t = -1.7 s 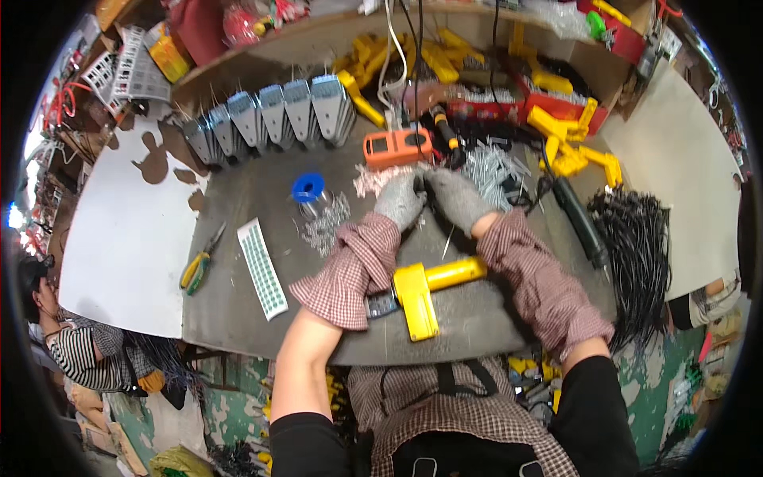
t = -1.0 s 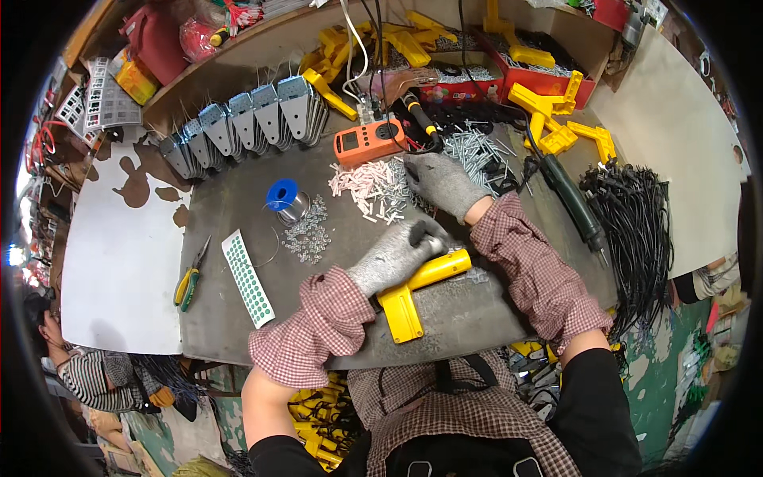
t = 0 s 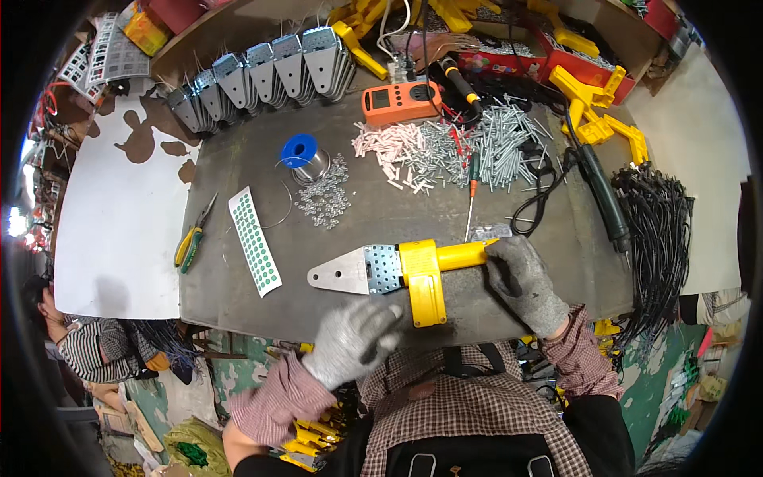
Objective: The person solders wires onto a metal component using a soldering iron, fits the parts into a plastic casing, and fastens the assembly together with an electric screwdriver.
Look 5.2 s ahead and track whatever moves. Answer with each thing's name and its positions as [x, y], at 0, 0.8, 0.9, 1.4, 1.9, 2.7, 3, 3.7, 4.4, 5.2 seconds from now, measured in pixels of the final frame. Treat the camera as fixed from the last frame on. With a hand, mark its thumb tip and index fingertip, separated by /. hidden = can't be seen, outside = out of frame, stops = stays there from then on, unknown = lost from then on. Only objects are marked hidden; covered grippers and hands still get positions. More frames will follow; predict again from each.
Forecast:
yellow pipe welder with metal plate and cord: [420, 270] [414, 276] [414, 278] [411, 277] [410, 279] [410, 279] [410, 279] [408, 288] [424, 277] [427, 283]
dark green electric screwdriver: [603, 197] [603, 197] [603, 197] [603, 197] [603, 197] [603, 197] [603, 197] [603, 197] [615, 186] [546, 210]
left hand: [393, 326]/[401, 304] [417, 205]/[420, 189] [414, 229]/[419, 216] [419, 251]/[439, 223] [513, 193]/[507, 179] [465, 216]/[477, 199] [425, 242]/[443, 220] [424, 255]/[421, 248] [451, 278]/[470, 238] [467, 278]/[472, 240]
right hand: [490, 265]/[490, 250] [478, 274]/[476, 246] [479, 273]/[475, 244] [545, 227]/[546, 209] [561, 196]/[563, 191] [552, 266]/[548, 256] [461, 286]/[450, 274] [433, 292]/[419, 279] [651, 193]/[598, 147] [559, 263]/[519, 206]

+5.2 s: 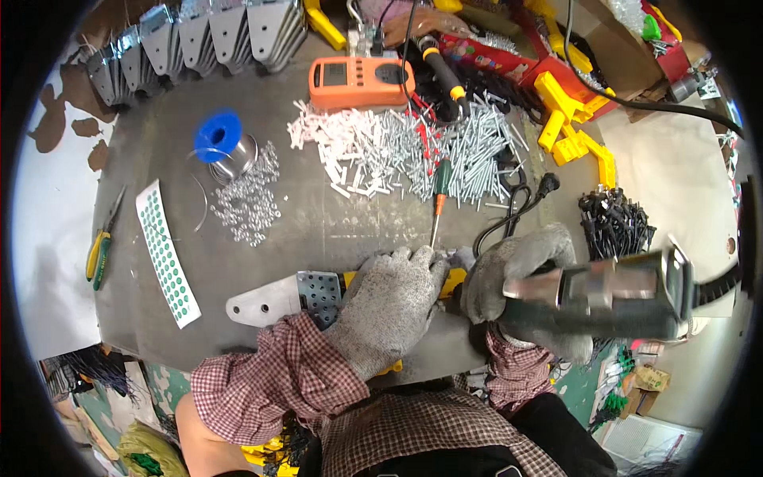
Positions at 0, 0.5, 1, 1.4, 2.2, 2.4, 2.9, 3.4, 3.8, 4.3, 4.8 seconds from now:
yellow pipe welder with metal plate and cord: [376, 304] [372, 309] [393, 287] [407, 279] [405, 277] [403, 274] [393, 281] [396, 310] [395, 323] [385, 296] [379, 307]
dark green electric screwdriver: [584, 298] [582, 301] [518, 464] [498, 467] [534, 429] [518, 404] [495, 413] [484, 254] [428, 284] [525, 234] [516, 244]
left hand: [425, 304]/[433, 261] [434, 312]/[429, 275] [429, 292]/[428, 261] [434, 289]/[431, 263] [431, 290]/[425, 265] [436, 279]/[433, 253] [426, 292]/[422, 260] [381, 315]/[374, 263] [372, 317]/[369, 258] [279, 217]/[280, 207] [326, 308]/[315, 301]
right hand: [571, 344]/[527, 260] [549, 281]/[499, 269] [499, 335]/[519, 384] [439, 461]/[379, 432] [483, 445]/[444, 416] [487, 443]/[447, 404] [439, 431]/[410, 384] [415, 336]/[377, 271] [359, 323]/[354, 232] [582, 226]/[562, 198] [568, 222]/[550, 210]

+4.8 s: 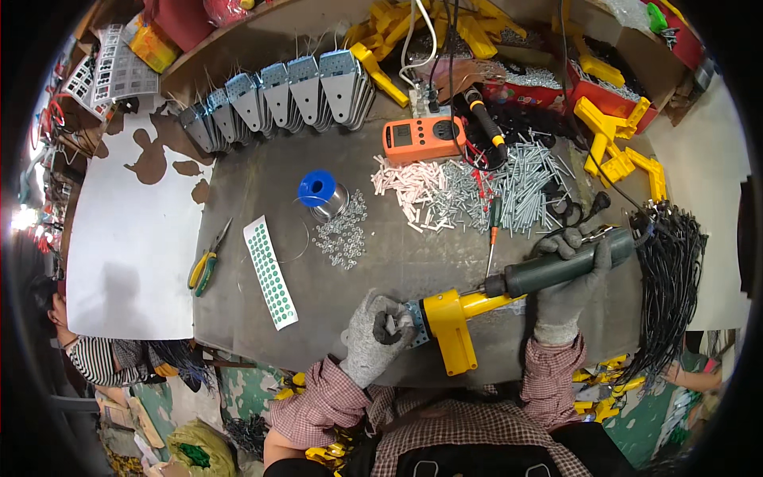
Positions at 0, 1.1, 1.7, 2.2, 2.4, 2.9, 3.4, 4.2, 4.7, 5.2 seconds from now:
yellow pipe welder with metal plate and cord: [447, 322] [448, 323] [448, 320] [448, 320] [446, 319] [447, 319] [447, 320] [450, 319] [449, 328] [459, 344]
dark green electric screwdriver: [560, 265] [552, 265] [565, 269] [570, 286] [561, 285] [563, 290] [558, 289] [564, 288] [563, 295] [644, 252]
left hand: [403, 321]/[394, 313] [416, 320]/[417, 310] [385, 276]/[386, 260] [403, 332]/[393, 319] [414, 344]/[401, 334] [416, 337]/[409, 334] [419, 338]/[415, 326] [423, 339]/[418, 326] [419, 346]/[413, 335] [415, 364]/[403, 327]
right hand: [604, 241]/[589, 232] [609, 240]/[587, 229] [615, 245]/[595, 230] [620, 263]/[599, 248] [615, 263]/[593, 250] [617, 273]/[592, 256] [616, 270]/[591, 242] [620, 269]/[597, 254] [606, 284]/[582, 269] [631, 261]/[650, 237]

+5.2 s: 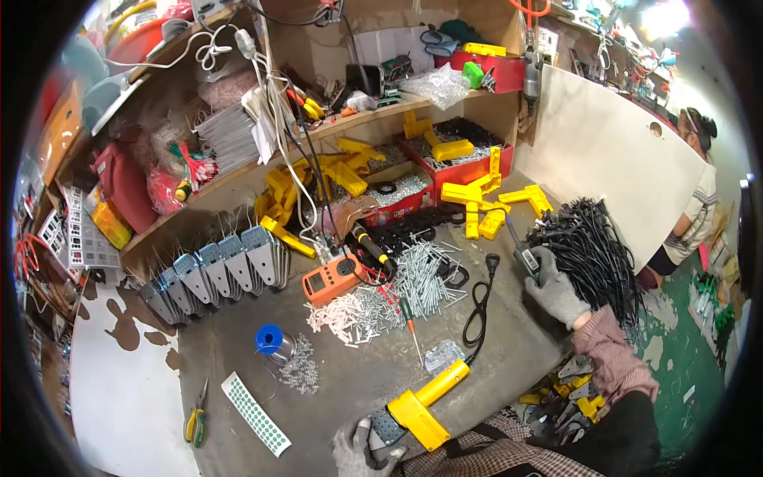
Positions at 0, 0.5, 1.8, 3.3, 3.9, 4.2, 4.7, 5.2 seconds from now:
yellow pipe welder with metal plate and cord: [415, 415] [389, 405] [358, 399] [358, 399] [358, 399] [353, 392] [355, 379] outside
dark green electric screwdriver: [533, 267] hidden [542, 290] stops
sheet of green dot stickers: [254, 415] [254, 415] [215, 385] [274, 425] [245, 392] [240, 401] stops
left hand: [398, 448]/[369, 422] [349, 433]/[330, 419] [215, 400]/[176, 371] [259, 406]/[254, 395] [247, 399]/[216, 377] [383, 461]/[359, 430] [389, 363]/[372, 354] outside
right hand: [531, 280]/[536, 252] [444, 251]/[435, 235] [216, 386]/[212, 365] [263, 398]/[256, 384] [318, 361]/[317, 353] [354, 369]/[346, 368] [337, 266]/[341, 259] [434, 449]/[407, 441]

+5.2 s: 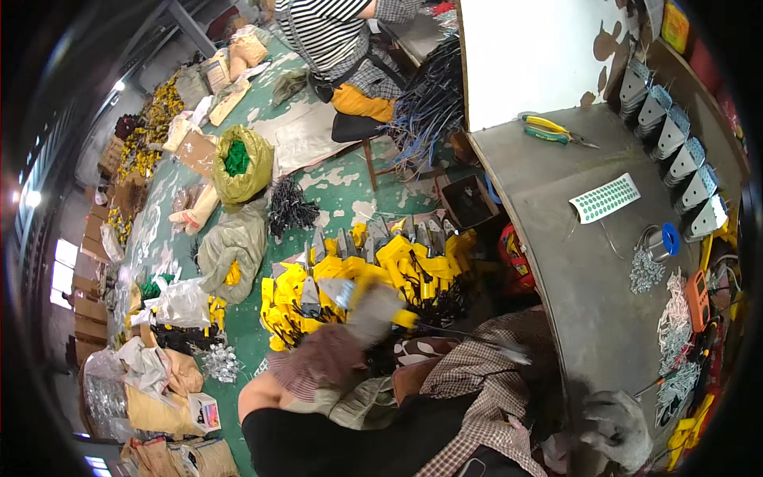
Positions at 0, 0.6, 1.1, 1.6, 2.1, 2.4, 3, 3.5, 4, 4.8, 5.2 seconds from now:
metal heating plate with perforated shield: hidden hidden [663, 102] [613, 375] [605, 360] [617, 358] [602, 350] [601, 352] [599, 355] hidden hidden
left hand: [399, 319]/[409, 308] [432, 306]/[449, 271] [670, 133]/[664, 113] [601, 390]/[623, 377] [601, 404]/[613, 403] [616, 404]/[627, 399] [589, 398]/[616, 387] [577, 396]/[604, 382] [577, 405]/[620, 384] [634, 424]/[643, 423] [616, 434]/[629, 428]
right hand: [595, 434]/[604, 405] [575, 387]/[571, 378] [602, 379]/[599, 358] [648, 400]/[641, 388] unknown

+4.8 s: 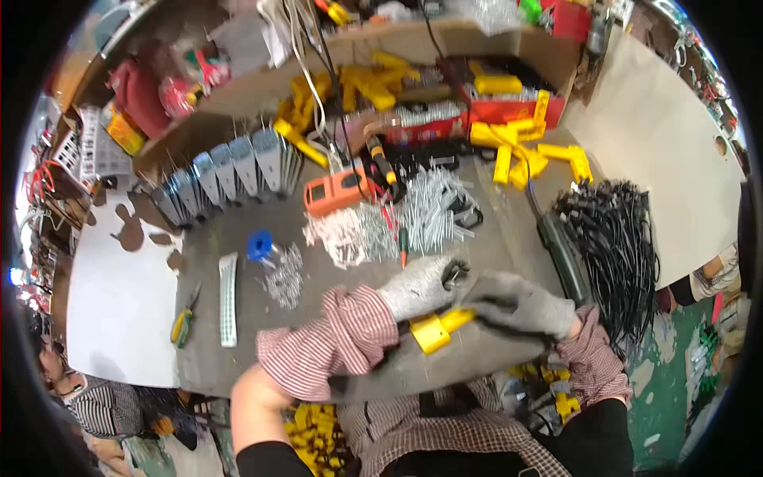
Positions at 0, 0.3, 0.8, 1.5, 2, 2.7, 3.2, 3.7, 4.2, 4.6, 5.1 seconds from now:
dark green electric screwdriver: [564, 260] [564, 260] [564, 260] [564, 260] [564, 260] [564, 260] [564, 260] [563, 235] [491, 280] stops
metal heating plate with perforated shield: hidden hidden hidden [370, 352] [356, 352] [351, 355] [348, 357] [356, 358] stops
yellow plastic handle casing: [436, 328] [445, 327] [444, 328] [440, 324] [402, 318] [402, 322] [397, 324] [410, 323] [403, 325] [410, 323] [410, 323]
left hand: [457, 284]/[464, 264] [460, 310]/[467, 282] [454, 310]/[461, 287] [403, 336]/[395, 286] [388, 360]/[372, 322] unknown
right hand: [486, 293]/[477, 281] [478, 330]/[467, 323] [473, 335]/[463, 329] [474, 334]/[457, 312] [424, 339]/[413, 301] [424, 341]/[407, 303] [430, 301]/[430, 268] [583, 226]/[562, 204] [536, 252]/[521, 241] [538, 255]/[523, 225] [538, 255]/[518, 229]

